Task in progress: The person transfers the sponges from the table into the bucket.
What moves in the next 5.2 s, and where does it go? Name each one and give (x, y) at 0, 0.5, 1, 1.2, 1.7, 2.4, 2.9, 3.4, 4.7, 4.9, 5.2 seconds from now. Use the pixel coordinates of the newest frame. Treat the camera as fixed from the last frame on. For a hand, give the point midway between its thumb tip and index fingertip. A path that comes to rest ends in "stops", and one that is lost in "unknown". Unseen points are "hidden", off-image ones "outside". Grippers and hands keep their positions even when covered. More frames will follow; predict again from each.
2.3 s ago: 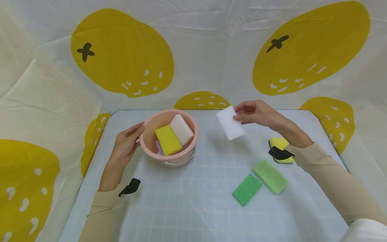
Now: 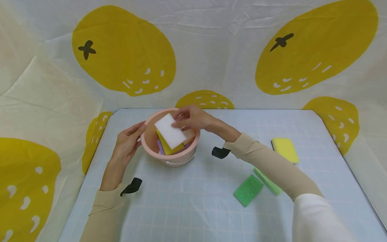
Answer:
white sponge: (171, 131) (168, 137) (167, 139) (168, 137) stops
right hand: (172, 123) (167, 129) (164, 131) (166, 128) (178, 124) (194, 123) (207, 127) (218, 135) (236, 174) (237, 180) (239, 189)

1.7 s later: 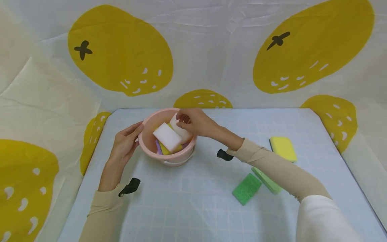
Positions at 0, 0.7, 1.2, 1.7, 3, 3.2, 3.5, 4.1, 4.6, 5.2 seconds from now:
right hand: (176, 123) (192, 122) (205, 127) (215, 135) (234, 173) (235, 179) (237, 188) (243, 197) (243, 197) (242, 189)

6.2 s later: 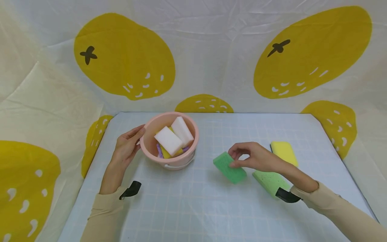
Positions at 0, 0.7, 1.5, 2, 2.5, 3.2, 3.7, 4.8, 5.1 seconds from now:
dark green sponge: (230, 167) (217, 148) (196, 133) (181, 129) (169, 134) (164, 140) (160, 142) stops
right hand: (230, 164) (219, 142) (199, 125) (184, 121) (170, 127) (164, 134) (158, 137) (179, 130) (186, 129)

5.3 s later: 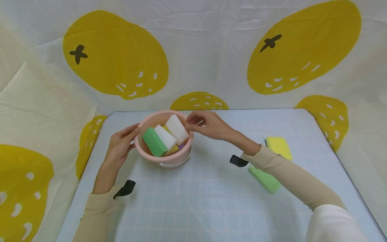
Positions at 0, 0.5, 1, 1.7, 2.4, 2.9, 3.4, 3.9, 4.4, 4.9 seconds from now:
light green sponge: (266, 178) (266, 178) (266, 178) (266, 178) (266, 178) (266, 178) (265, 174) (264, 175) (259, 172) (252, 162)
right hand: (186, 126) (201, 128) (215, 131) (236, 138) (252, 151) (259, 162) (261, 167) (260, 166) (260, 161) (255, 150)

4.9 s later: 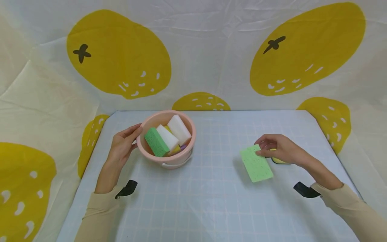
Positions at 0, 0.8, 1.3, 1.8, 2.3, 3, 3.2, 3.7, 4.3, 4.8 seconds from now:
light green sponge: (256, 163) (243, 145) (229, 134) (218, 126) (200, 125) (177, 126) (174, 129) (171, 133) stops
right hand: (257, 151) (245, 131) (233, 120) (222, 112) (203, 111) (179, 114) (174, 116) (169, 120) (180, 118) (195, 118)

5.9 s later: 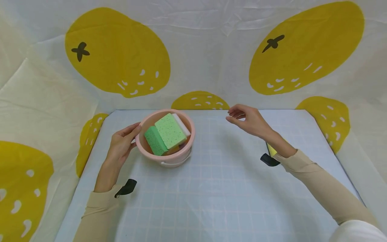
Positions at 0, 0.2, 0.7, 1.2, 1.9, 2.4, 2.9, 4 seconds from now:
right hand: (228, 117) (235, 118) (253, 123) (266, 129) (278, 138) (283, 141) (283, 141) (285, 134)

